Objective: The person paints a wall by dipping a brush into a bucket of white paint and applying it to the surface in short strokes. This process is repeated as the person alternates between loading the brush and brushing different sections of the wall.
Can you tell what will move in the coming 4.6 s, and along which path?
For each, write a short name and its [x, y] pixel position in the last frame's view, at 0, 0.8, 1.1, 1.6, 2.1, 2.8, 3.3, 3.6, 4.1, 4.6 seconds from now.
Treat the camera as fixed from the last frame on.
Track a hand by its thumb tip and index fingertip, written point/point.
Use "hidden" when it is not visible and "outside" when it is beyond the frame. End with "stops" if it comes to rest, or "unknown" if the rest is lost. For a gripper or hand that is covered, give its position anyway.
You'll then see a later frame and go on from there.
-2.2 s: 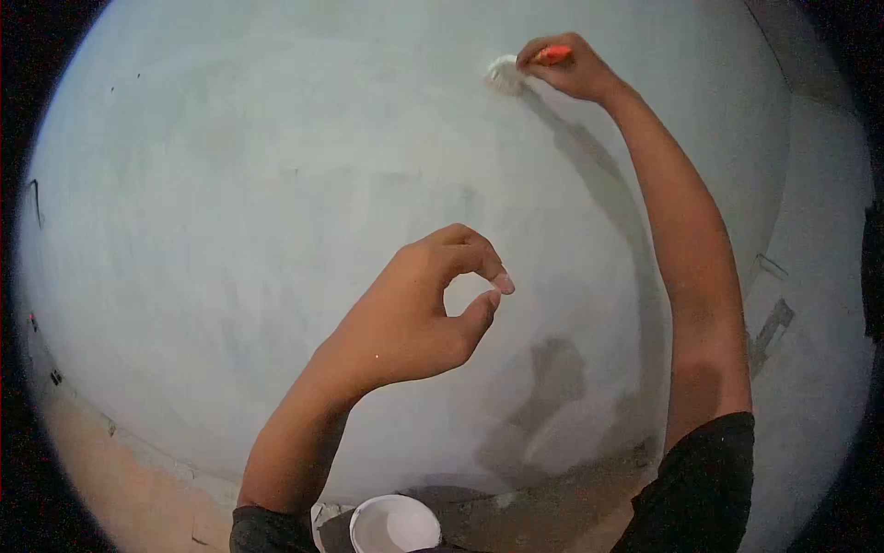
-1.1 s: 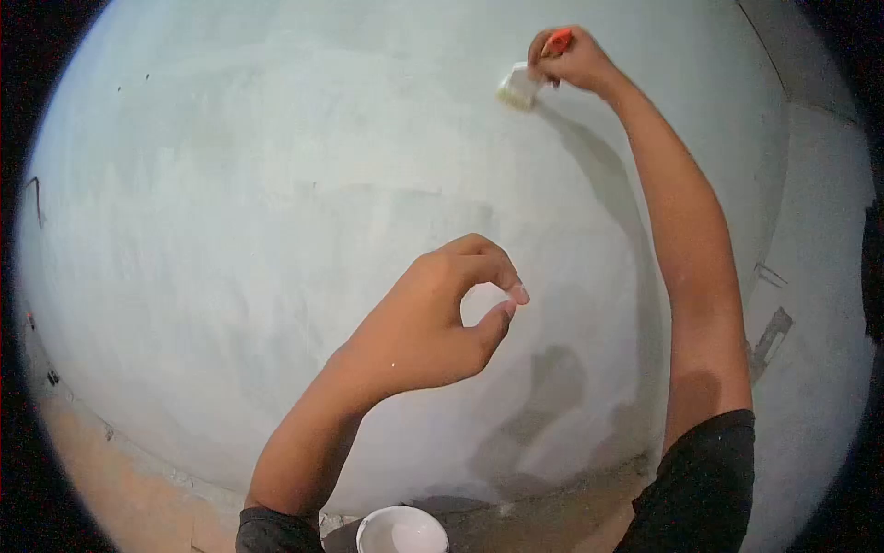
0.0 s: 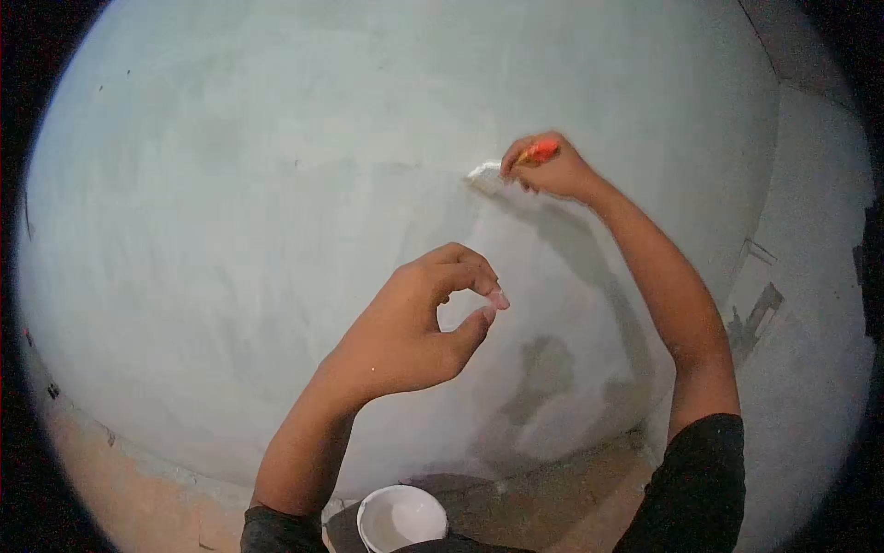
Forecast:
paintbrush with orange-tipped yellow handle: [504, 166] [495, 164] [480, 210] [500, 101] [519, 34] [470, 193] [462, 414] [461, 449] [450, 451] [440, 464]
left hand: [487, 315]/[501, 303] [490, 321]/[506, 309] [486, 315]/[503, 304] [501, 322]/[517, 309] [495, 302]/[509, 272] [490, 302]/[498, 258] [444, 458]/[446, 436] [437, 425]/[434, 416] [426, 440]/[425, 434] [416, 477]/[417, 473]
right hand: [513, 172]/[510, 174] [505, 181]/[495, 181] [494, 221]/[484, 223] [512, 100]/[506, 102] [522, 42]/[523, 40] [482, 211]/[473, 207] [461, 416]/[464, 415] [461, 445]/[459, 449] [446, 450]/[453, 449] [431, 466]/[438, 476]

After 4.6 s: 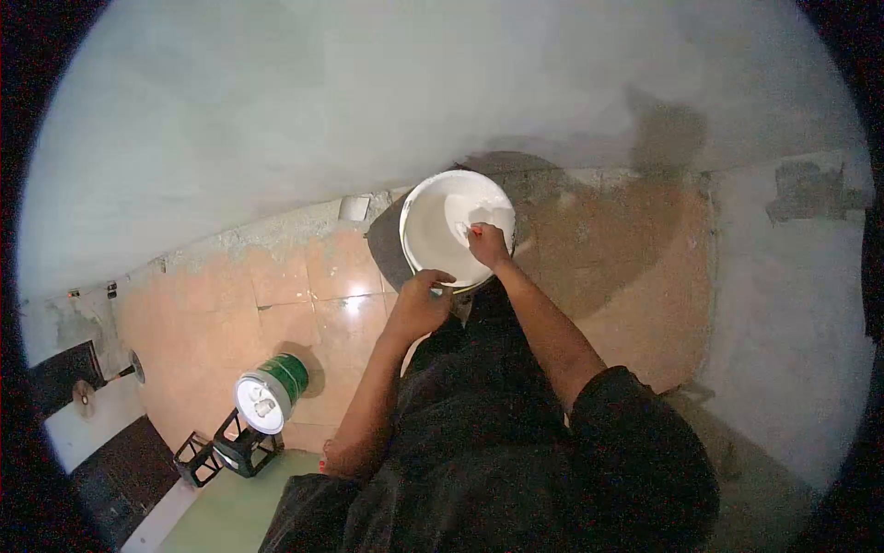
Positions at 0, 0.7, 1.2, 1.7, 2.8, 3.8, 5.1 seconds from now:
paintbrush with orange-tipped yellow handle: [477, 223] [471, 232] [477, 230] [494, 240] [508, 236] [507, 237] [493, 232]
left hand: [447, 291]/[449, 279] [455, 304]/[455, 293] [443, 304]/[445, 291] [442, 292]/[446, 283] [455, 282]/[463, 272] [455, 284]/[462, 273] [464, 280]/[471, 271]
right hand: [467, 227]/[475, 236] [468, 232]/[472, 234] [479, 227]/[479, 232] [505, 257]/[502, 242] [516, 250]/[520, 250] [518, 255]/[519, 253] [504, 242]/[495, 250]

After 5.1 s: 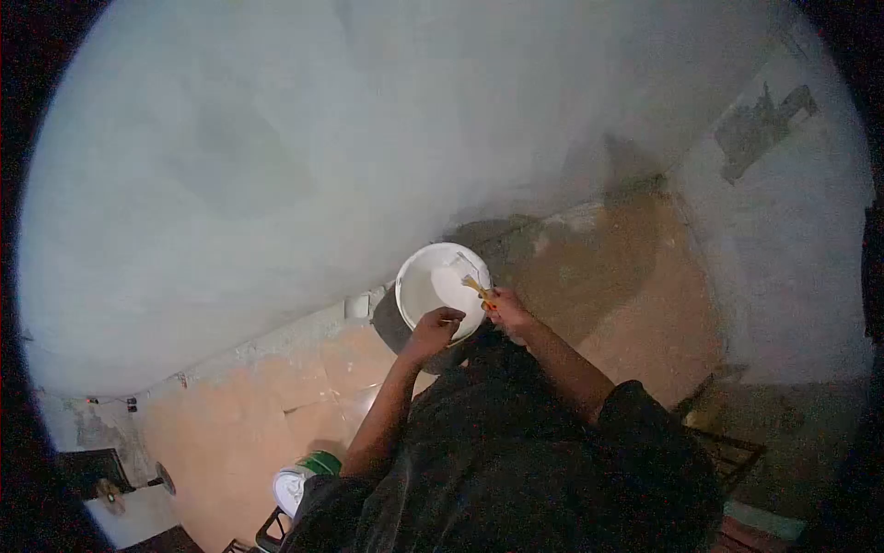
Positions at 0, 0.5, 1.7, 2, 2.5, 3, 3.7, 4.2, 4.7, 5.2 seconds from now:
paintbrush with orange-tipped yellow handle: [475, 285] [462, 263] [477, 176] [486, 28] [457, 102] outside [462, 101] outside [453, 108] outside
left hand: [457, 324]/[462, 317] [463, 339]/[466, 333] [349, 247]/[351, 225] [370, 234]/[377, 213] [386, 245]/[392, 224] [410, 250]/[418, 228] [423, 254]/[431, 233] [430, 266]/[438, 246] [422, 270]/[430, 250] [421, 277]/[426, 257]
right hand: [486, 291]/[481, 300] [480, 284]/[472, 289] [494, 201]/[491, 196] [495, 66]/[497, 39] [484, 114]/[478, 110] outside [483, 107]/[482, 103] outside [463, 124]/[465, 119] outside

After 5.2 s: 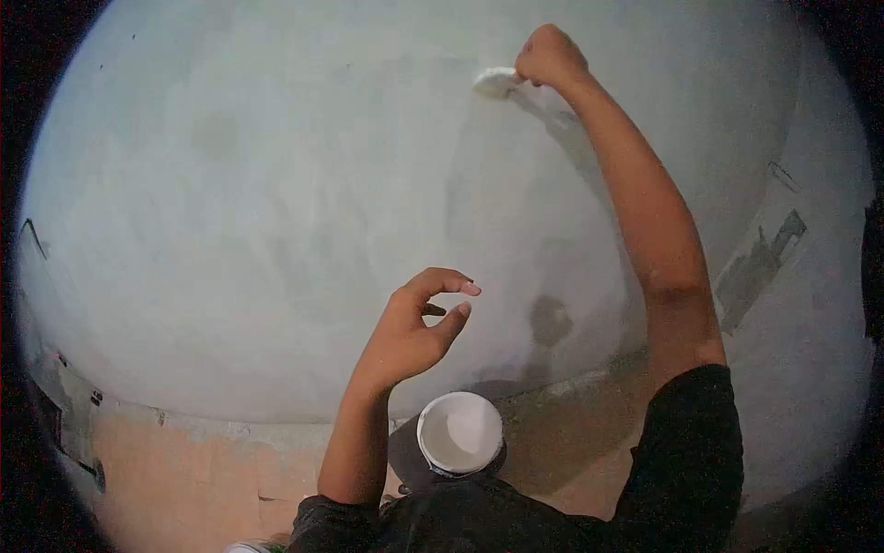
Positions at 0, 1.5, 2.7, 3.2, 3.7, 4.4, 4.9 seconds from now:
paintbrush with orange-tipped yellow handle: [508, 77] [478, 149] [494, 220] [524, 99] [496, 249] [466, 214] [478, 257]
left hand: [468, 307]/[475, 291] [466, 320]/[479, 303] [470, 322]/[479, 307] [466, 323]/[477, 307] [470, 351]/[480, 337] [470, 382]/[477, 370] [475, 366]/[486, 355]
right hand: [525, 70]/[528, 69] [479, 175]/[480, 176] [501, 243]/[499, 241] [538, 109]/[535, 102] [497, 259]/[494, 269] [471, 211]/[463, 226] [482, 262]/[468, 286]

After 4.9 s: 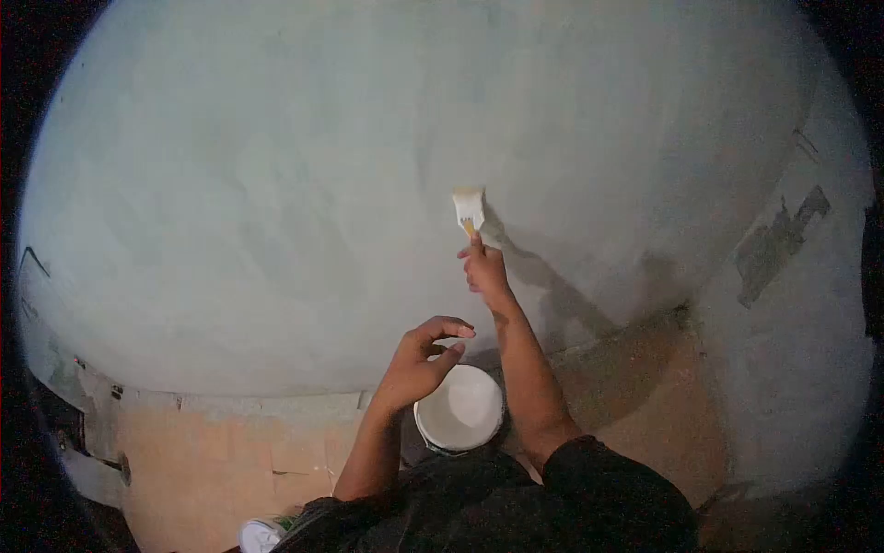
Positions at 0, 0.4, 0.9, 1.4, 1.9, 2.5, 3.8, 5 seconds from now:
paintbrush with orange-tipped yellow handle: [471, 224] [482, 268] [506, 125] [473, 277] [508, 94] [509, 144] [505, 132] [511, 178]
left hand: [460, 346]/[470, 335] [449, 346]/[459, 336] [455, 343]/[465, 333] [460, 339]/[471, 328] [454, 340]/[465, 328] [440, 257]/[454, 242] [441, 273]/[454, 254] [437, 288]/[451, 271]
right hand: [475, 230]/[462, 254] [483, 263]/[477, 286] [512, 138]/[500, 168] [474, 268]/[468, 289] [516, 86]/[510, 108] [519, 169]/[520, 166] [522, 134]/[529, 129] [527, 178]/[526, 175]

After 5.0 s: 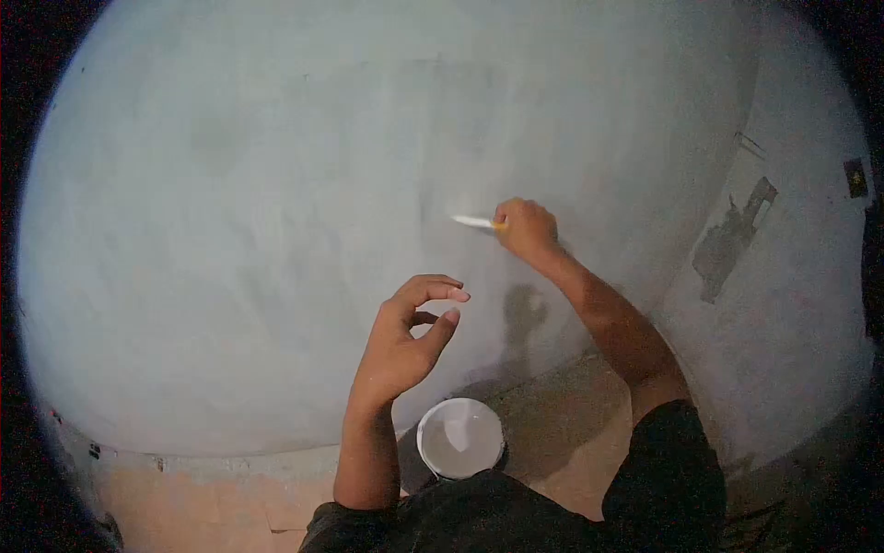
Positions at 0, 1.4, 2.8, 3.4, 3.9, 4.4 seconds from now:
paintbrush with orange-tipped yellow handle: [488, 224] [477, 187] [470, 130] [463, 245] [490, 64] [459, 169]
left hand: [452, 316]/[466, 298] [446, 325]/[462, 307] [452, 330]/[468, 312] [457, 323]/[473, 305] [462, 317]/[475, 295] [466, 332]/[480, 313]
right hand: [502, 223]/[501, 220] [493, 190]/[495, 188] [484, 125]/[474, 150] [472, 242]/[468, 263] [502, 63]/[497, 75] [464, 179]/[460, 211]

